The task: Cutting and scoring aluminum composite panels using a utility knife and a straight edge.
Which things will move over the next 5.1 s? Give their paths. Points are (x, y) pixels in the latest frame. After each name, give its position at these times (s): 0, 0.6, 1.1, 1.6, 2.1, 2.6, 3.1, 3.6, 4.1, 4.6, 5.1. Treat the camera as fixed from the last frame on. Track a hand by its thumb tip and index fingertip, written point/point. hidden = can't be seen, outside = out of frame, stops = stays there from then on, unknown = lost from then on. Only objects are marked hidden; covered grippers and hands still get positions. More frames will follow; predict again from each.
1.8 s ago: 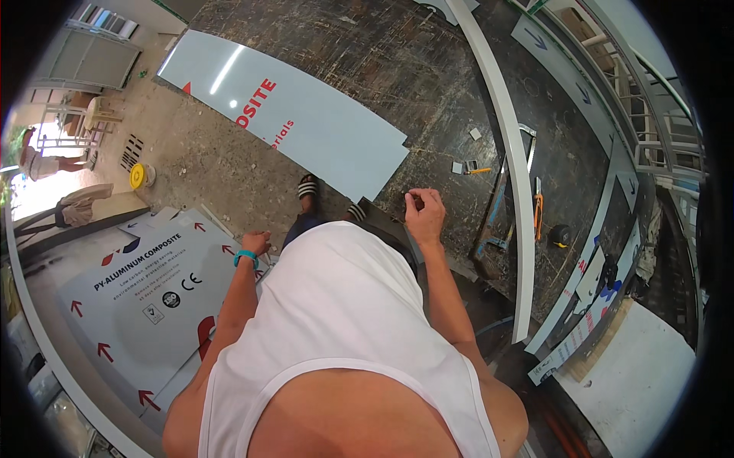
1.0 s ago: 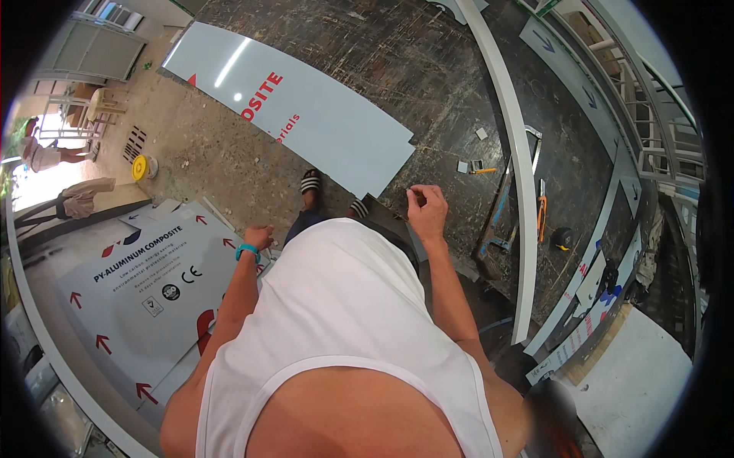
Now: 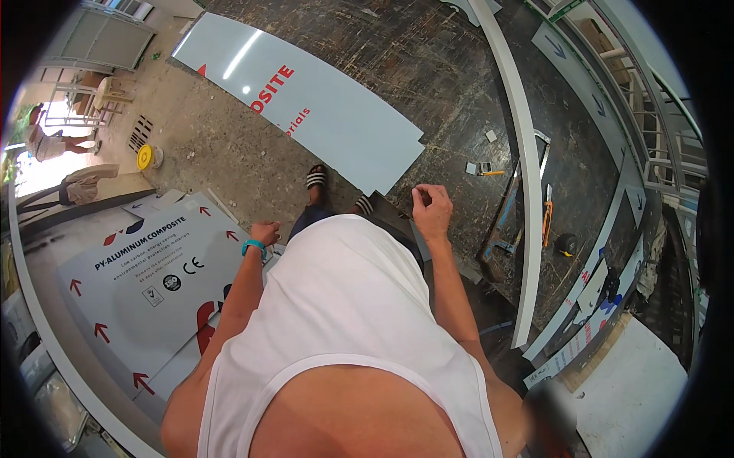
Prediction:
long pale blue composite panel with red lettering: (305, 100) (305, 100) (305, 100) (305, 100) (299, 94) (291, 96) (259, 79) (196, 87) (283, 126) (293, 76) (286, 75)
left hand: (277, 226)/(278, 231) (281, 231)/(277, 233) (281, 231)/(277, 232) (278, 204)/(276, 203) (309, 136)/(298, 140) (314, 135)/(311, 142) (270, 120)/(269, 126) (156, 163)/(145, 153) (156, 147)/(143, 137) (232, 26)/(229, 10) (327, 126)/(330, 86)
right hand: (417, 193)/(418, 189) (403, 192)/(408, 189) (310, 376)/(305, 387) (332, 210)/(327, 197) (402, 156)/(416, 139) (383, 138)/(410, 120) (356, 148)/(378, 140) (386, 112)/(400, 97) (481, 91)/(487, 95) (425, 125)/(434, 140) (430, 141)/(448, 152)

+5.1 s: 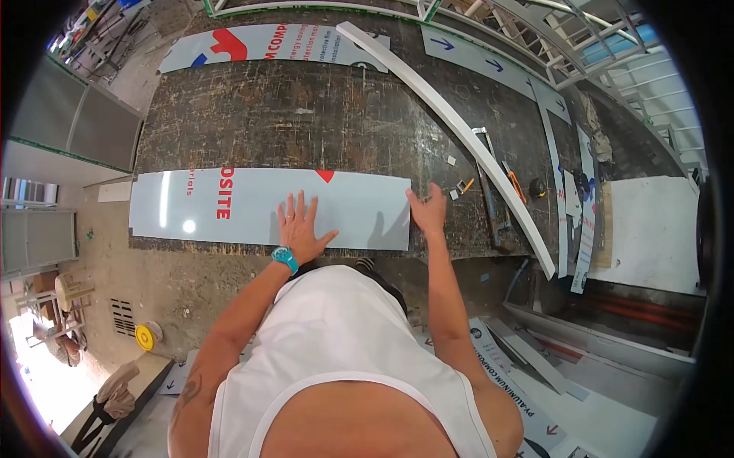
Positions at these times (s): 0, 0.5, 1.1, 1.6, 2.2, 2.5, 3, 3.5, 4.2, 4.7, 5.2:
long pale blue composite panel with red lettering: (267, 207) (274, 205) (290, 208) (279, 204) (267, 202) (267, 195) stops
long white aluminum straight edge: (464, 133) (464, 133) (462, 136) (444, 141) (392, 155) (382, 187) (385, 191) stops
left hand: (334, 232)/(316, 198) (359, 242)/(349, 207) (349, 250)/(334, 219) (332, 234)/(306, 212) (287, 225)/(251, 200) (301, 213)/(274, 183) (389, 209)/(383, 179) (386, 209)/(382, 180) unknown
right hand: (413, 193)/(427, 191) (477, 243)/(486, 241) (525, 233)/(529, 219) (500, 262)/(507, 246) (404, 304)/(420, 301) (374, 309)/(390, 313) (371, 306)/(387, 311) (367, 306)/(384, 311) (384, 257)/(380, 273) stops

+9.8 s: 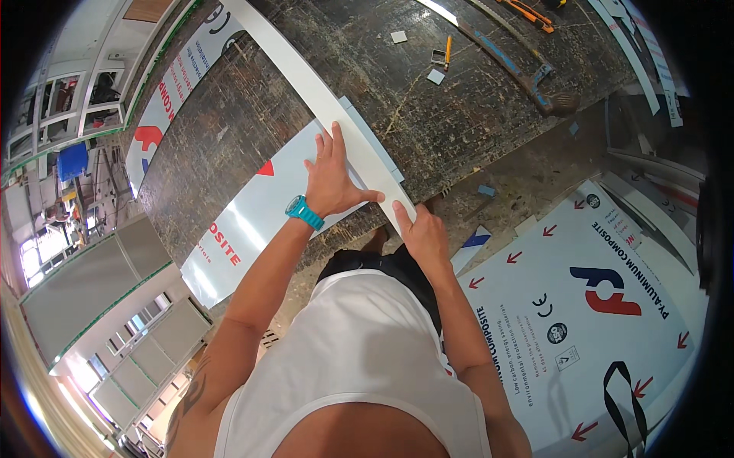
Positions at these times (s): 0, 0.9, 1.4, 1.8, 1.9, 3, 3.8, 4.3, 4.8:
orange utility knife: (529, 14) (529, 14) (529, 14) (529, 14) (529, 14) (468, 128) (404, 194) (408, 203) (404, 197)
right hand: (397, 207)/(415, 226) (397, 208)/(415, 227) (398, 208)/(415, 226) (430, 186)/(451, 203) (477, 138)/(493, 153) (479, 155)/(490, 134) (421, 220)/(418, 187) (429, 228)/(423, 196) (424, 222)/(420, 190)

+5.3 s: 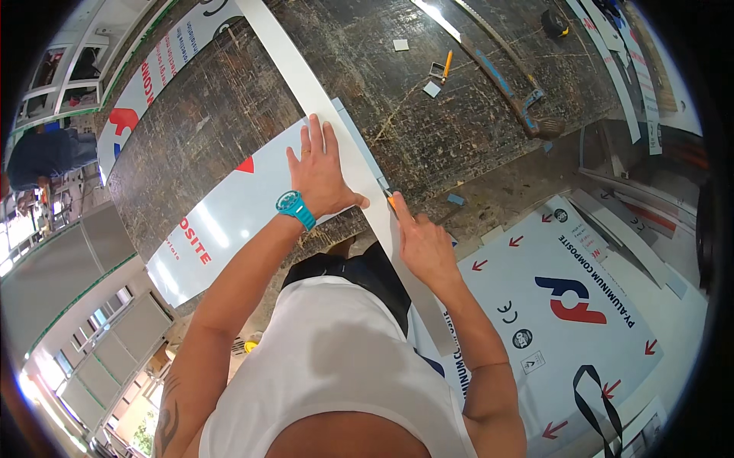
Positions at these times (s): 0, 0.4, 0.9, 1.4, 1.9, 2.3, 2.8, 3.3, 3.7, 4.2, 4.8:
long white aluminum straight edge: hidden hidden (340, 143) (341, 147) (340, 147) (340, 146) (341, 149) (332, 169) (312, 143) (385, 16) outside
orange utility knife: (392, 203) (403, 201) (346, 117) (342, 111) (351, 125) (340, 115) (346, 127) (400, 173) (408, 209) (540, 89) (537, 37)
right hand: (404, 229)/(400, 198) (411, 227)/(409, 191) (356, 142)/(357, 118) (352, 130)/(353, 117) (364, 148)/(363, 128) (353, 139)/(352, 113) (358, 148)/(357, 126) (386, 185)/(416, 162) (406, 221)/(429, 208) (534, 112)/(535, 80) (527, 51)/(522, 26)

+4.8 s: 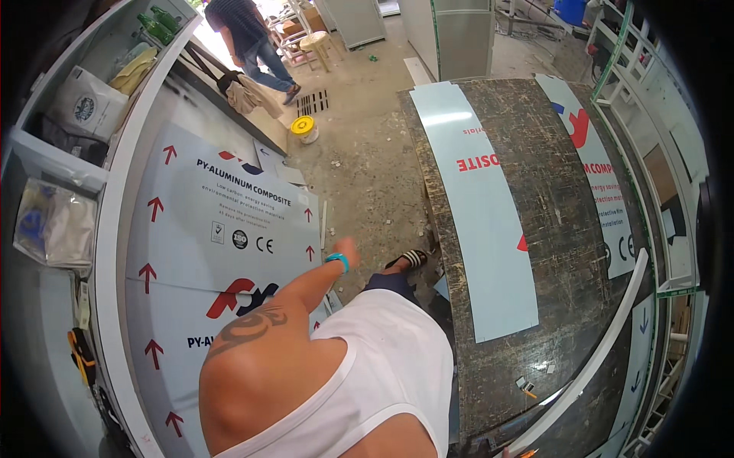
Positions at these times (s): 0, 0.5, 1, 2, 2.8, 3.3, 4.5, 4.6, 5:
long white aluminum straight edge: (602, 349) (603, 350) (569, 395) stops
orange utility knife: (528, 453) (541, 409) (532, 414) (517, 422) (517, 422) (517, 422) hidden hidden hidden
left hand: (351, 254)/(351, 247) (366, 282)/(356, 280) (355, 274)/(347, 271) (348, 249)/(343, 252) (336, 262)/(331, 265) (330, 249)/(326, 249) (325, 242)/(320, 244) (315, 251)/(309, 254) (297, 261)/(292, 268)
right hand: (517, 446)/(533, 447) (535, 406)/(549, 406) (519, 417)/(528, 421) (475, 347)/(482, 352) (479, 284)/(486, 284) (450, 260)/(456, 260) (602, 274)/(597, 282) (607, 274)/(603, 284) (606, 261)/(606, 276)

